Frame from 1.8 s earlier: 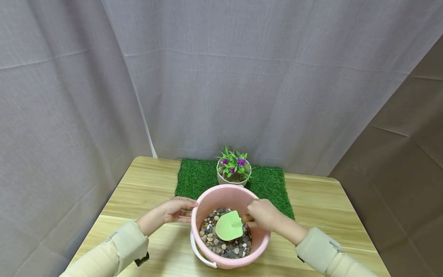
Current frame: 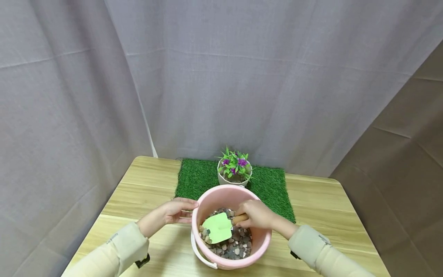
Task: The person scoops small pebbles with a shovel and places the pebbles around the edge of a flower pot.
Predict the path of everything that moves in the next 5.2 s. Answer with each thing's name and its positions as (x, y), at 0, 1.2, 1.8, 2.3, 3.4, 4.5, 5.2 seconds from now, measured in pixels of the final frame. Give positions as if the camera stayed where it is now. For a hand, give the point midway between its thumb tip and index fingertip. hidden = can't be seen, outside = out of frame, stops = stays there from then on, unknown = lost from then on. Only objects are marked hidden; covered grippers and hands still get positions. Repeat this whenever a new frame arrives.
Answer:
green shovel with wooden handle: (224, 225) (234, 208) (242, 199) (255, 190) (275, 182) (268, 173) (264, 170)
scoop of small pebbles: (205, 232) (214, 211) (223, 201) (236, 189) (257, 179) (253, 169) hidden
right hand: (245, 223) (255, 206) (264, 199) (276, 193) (294, 187) (285, 178) (282, 175)

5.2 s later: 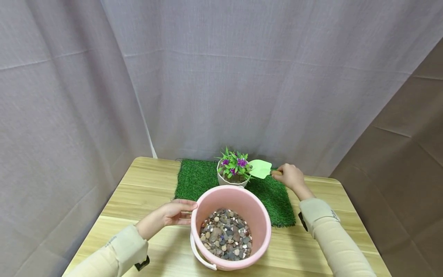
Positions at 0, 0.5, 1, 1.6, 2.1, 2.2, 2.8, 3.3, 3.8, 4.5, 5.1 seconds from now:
green shovel with wooden handle: (264, 170) (265, 168) (268, 167) (276, 164) (266, 163) (262, 163) (242, 186) (231, 212) (234, 224) (233, 223) (236, 236)
right hand: (281, 175) (284, 175) (287, 174) (295, 170) (286, 170) (284, 171) (265, 191) (257, 212) (257, 219) (256, 218) (254, 227)

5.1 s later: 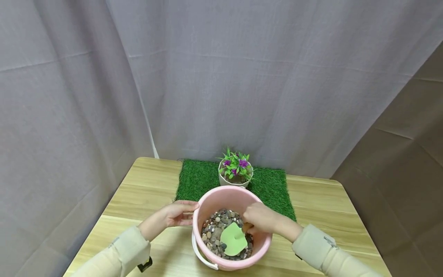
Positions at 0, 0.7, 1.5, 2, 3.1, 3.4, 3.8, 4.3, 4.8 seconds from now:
green shovel with wooden handle: (237, 237) (229, 241) (223, 231) (224, 219) (236, 214) (229, 219) (230, 222) (224, 222) (227, 216)
right hand: (255, 228) (249, 230) (246, 224) (247, 214) (254, 212) (245, 214) (250, 217) (249, 222) (248, 215)

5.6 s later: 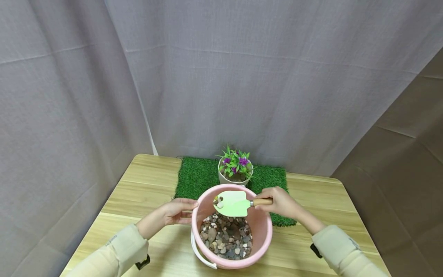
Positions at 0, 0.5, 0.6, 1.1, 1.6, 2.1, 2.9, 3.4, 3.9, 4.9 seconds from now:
green shovel with wooden handle: (238, 204) (254, 192) (258, 189) (277, 179) (279, 175) (266, 169) (272, 157) (269, 162) (255, 182) (242, 214)
scoop of small pebbles: (218, 202) (235, 187) (240, 183) (259, 171) (263, 167) (250, 167) hidden hidden hidden hidden
right hand: (261, 204) (277, 195) (281, 193) (297, 184) (298, 179) (284, 175) (291, 164) (290, 168) (277, 188) (258, 212)

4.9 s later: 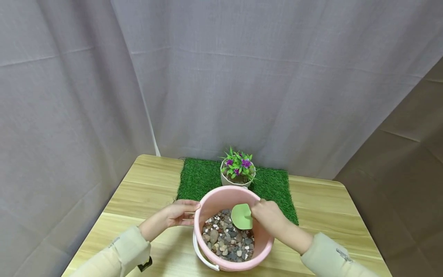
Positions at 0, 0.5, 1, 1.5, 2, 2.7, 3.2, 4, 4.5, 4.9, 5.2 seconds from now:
green shovel with wooden handle: (244, 216) (237, 221) (232, 222) (228, 217) (227, 217) (236, 210) (252, 196) (271, 186) (263, 184) (260, 180) (259, 179)
scoop of small pebbles: hidden hidden hidden (214, 217) (211, 218) (222, 209) (237, 193) (257, 182) (250, 180) (248, 177) hidden
right hand: (261, 215) (255, 218) (251, 221) (251, 219) (249, 217) (260, 209) (276, 200) (291, 190) (282, 188) (279, 185) (278, 183)

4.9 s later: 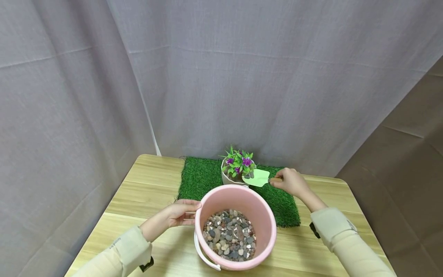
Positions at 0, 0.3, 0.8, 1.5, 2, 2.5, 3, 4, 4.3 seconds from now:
green shovel with wooden handle: (261, 178) (260, 177) (263, 176) (262, 179) (255, 193) (249, 215) (245, 217) (232, 220) (232, 219)
right hand: (280, 183) (280, 182) (284, 178) (287, 184) (281, 197) (270, 216) (260, 214) (253, 217) (253, 217)

